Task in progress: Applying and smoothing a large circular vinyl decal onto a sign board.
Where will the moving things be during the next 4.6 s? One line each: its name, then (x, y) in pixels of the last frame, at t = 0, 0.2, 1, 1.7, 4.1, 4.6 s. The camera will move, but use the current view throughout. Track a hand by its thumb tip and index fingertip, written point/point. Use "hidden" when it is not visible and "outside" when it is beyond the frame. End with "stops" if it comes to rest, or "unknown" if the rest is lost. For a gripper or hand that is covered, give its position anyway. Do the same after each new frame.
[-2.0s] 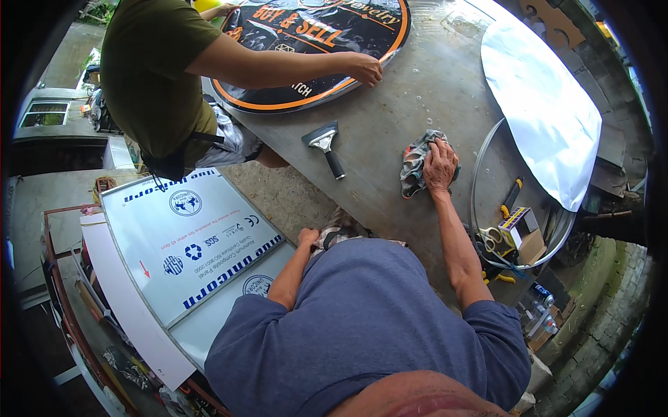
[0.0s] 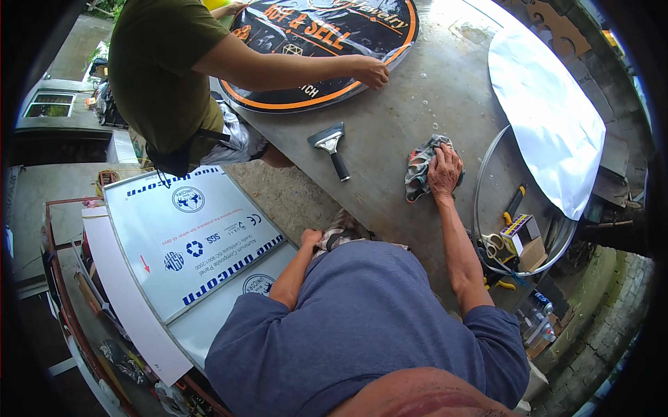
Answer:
left hand: (322, 232)/(315, 235) (321, 232)/(313, 235) (321, 232)/(315, 235) (322, 232)/(315, 234) (296, 108)/(308, 103) (183, 147)/(182, 129)

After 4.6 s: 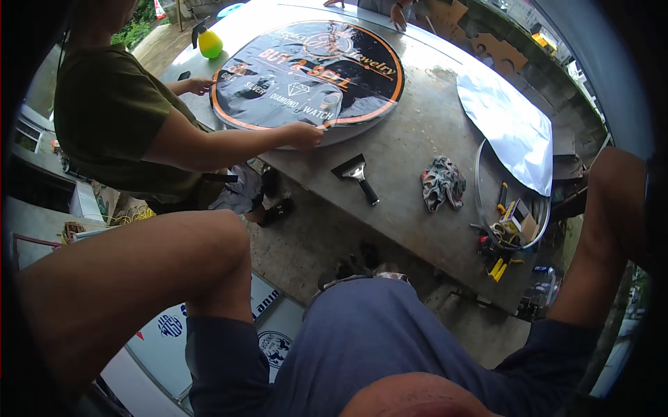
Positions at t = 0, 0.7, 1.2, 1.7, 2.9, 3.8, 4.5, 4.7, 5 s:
left hand: (200, 181)/(197, 161) (344, 208)/(336, 200) (301, 216)/(309, 220) (307, 199)/(319, 188) (308, 206)/(314, 211) (308, 203)/(313, 208) (303, 206)/(310, 201) (306, 210)/(310, 197) (312, 214)/(309, 199)

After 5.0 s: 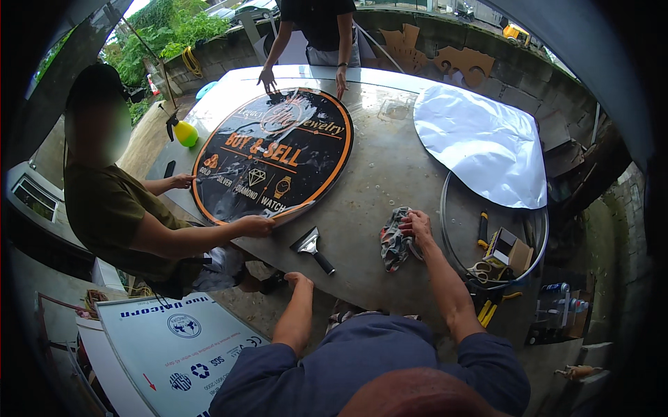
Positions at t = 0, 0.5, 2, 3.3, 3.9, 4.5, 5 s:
left hand: (299, 280)/(295, 266) (296, 280)/(297, 281) (283, 279)/(288, 282) (284, 279)/(291, 282) (286, 277)/(294, 277) (283, 279)/(289, 278) (285, 278)/(295, 278)

